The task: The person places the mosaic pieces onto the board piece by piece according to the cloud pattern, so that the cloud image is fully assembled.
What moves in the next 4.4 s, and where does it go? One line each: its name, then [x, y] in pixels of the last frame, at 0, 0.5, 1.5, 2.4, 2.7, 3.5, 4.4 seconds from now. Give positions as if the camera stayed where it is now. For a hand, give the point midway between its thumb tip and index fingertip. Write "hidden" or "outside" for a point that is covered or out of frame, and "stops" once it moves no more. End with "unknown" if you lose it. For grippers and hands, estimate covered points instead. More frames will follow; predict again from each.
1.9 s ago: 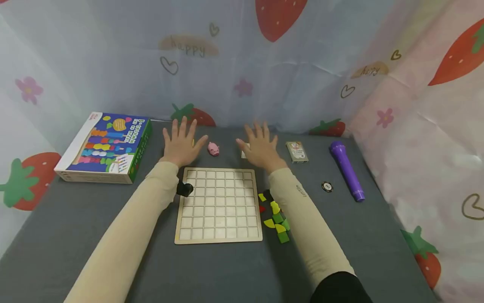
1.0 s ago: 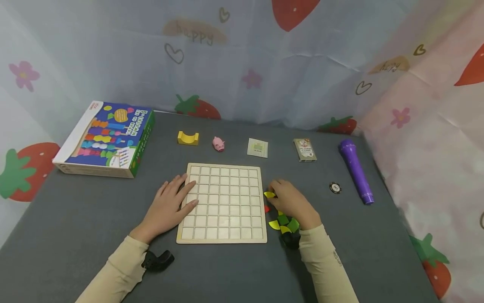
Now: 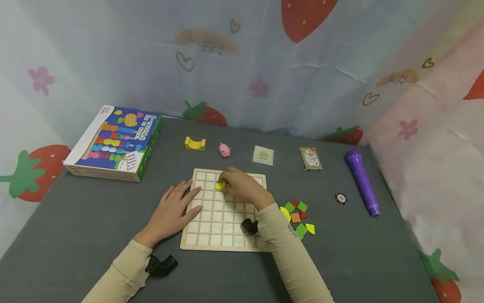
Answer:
orange square tile: [296, 217] [296, 217] hidden [296, 215] [294, 206] [233, 183] [229, 185]
right hand: [220, 183] [220, 182] [267, 193] [292, 213] [285, 203] [232, 180] [229, 183]

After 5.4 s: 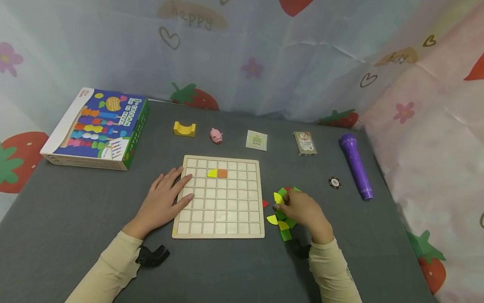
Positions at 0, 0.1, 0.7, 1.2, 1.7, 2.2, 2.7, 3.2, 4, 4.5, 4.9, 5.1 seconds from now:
yellow quarter-circle tile: [281, 202] [281, 202] [280, 203] [242, 176] [232, 174] stops
yellow quarter-circle tile: [278, 197] [278, 197] [278, 197] [278, 197] [278, 197] [278, 197] [278, 197] [278, 197] [276, 195] [253, 182] [244, 182] [244, 180]
right hand: [275, 202] [274, 202] [272, 199] [239, 175] [229, 173] [228, 173] [244, 176] [278, 191] [268, 193] [247, 181] [237, 181] [237, 181]

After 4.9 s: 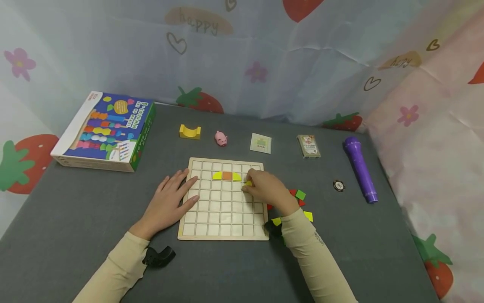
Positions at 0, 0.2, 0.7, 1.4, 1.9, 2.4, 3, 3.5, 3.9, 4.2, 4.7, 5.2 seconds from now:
yellow quarter-circle tile: [309, 216] [309, 216] [309, 216] [309, 216] [309, 216] [308, 215] [310, 217] [268, 204] [248, 199] stops
right hand: [242, 183] [242, 183] [243, 183] [243, 185] [268, 184] [303, 209] [303, 213] [265, 203] [243, 199] [247, 194] [251, 191] [272, 206]

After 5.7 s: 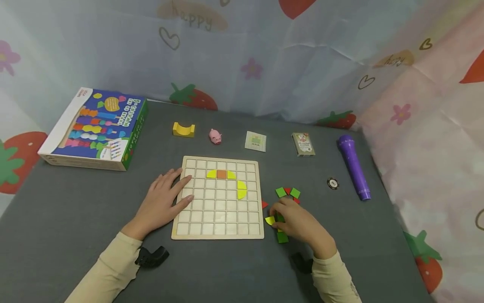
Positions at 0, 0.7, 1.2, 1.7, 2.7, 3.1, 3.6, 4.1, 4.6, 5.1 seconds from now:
yellow quarter-circle tile: [270, 221] [262, 200] [229, 189] [206, 180] [201, 183] stops
yellow quarter-circle tile: [281, 227] [281, 227] [281, 227] [281, 227] [281, 227] [281, 227] [281, 227] [280, 226] [277, 226] [266, 203]
right hand: [267, 218] [253, 197] [227, 186] [206, 178] [202, 180] [228, 176] [277, 187] [276, 223] [272, 223] [259, 200]

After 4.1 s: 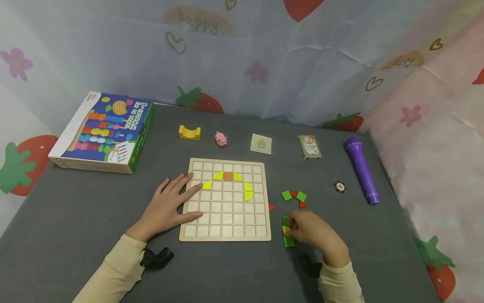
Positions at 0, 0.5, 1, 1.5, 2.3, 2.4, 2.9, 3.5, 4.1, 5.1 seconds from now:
yellow quarter-circle tile: [286, 230] [283, 229] [272, 206] [236, 197] [208, 195] stops
right hand: [282, 226] [278, 226] [265, 203] [236, 194] [208, 192] [208, 193] [207, 196] [206, 192] [207, 192] [285, 189]

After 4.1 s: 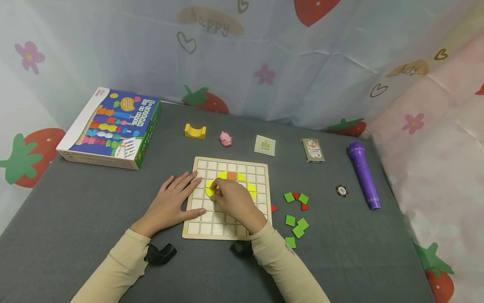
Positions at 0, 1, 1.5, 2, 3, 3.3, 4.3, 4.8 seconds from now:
green square tile: [303, 199] [303, 198] [303, 197] [298, 197] [247, 188] [243, 185] stops
right hand: [211, 191] [288, 190] [297, 194] [291, 195] [246, 187] [239, 185] [254, 181] [287, 206]

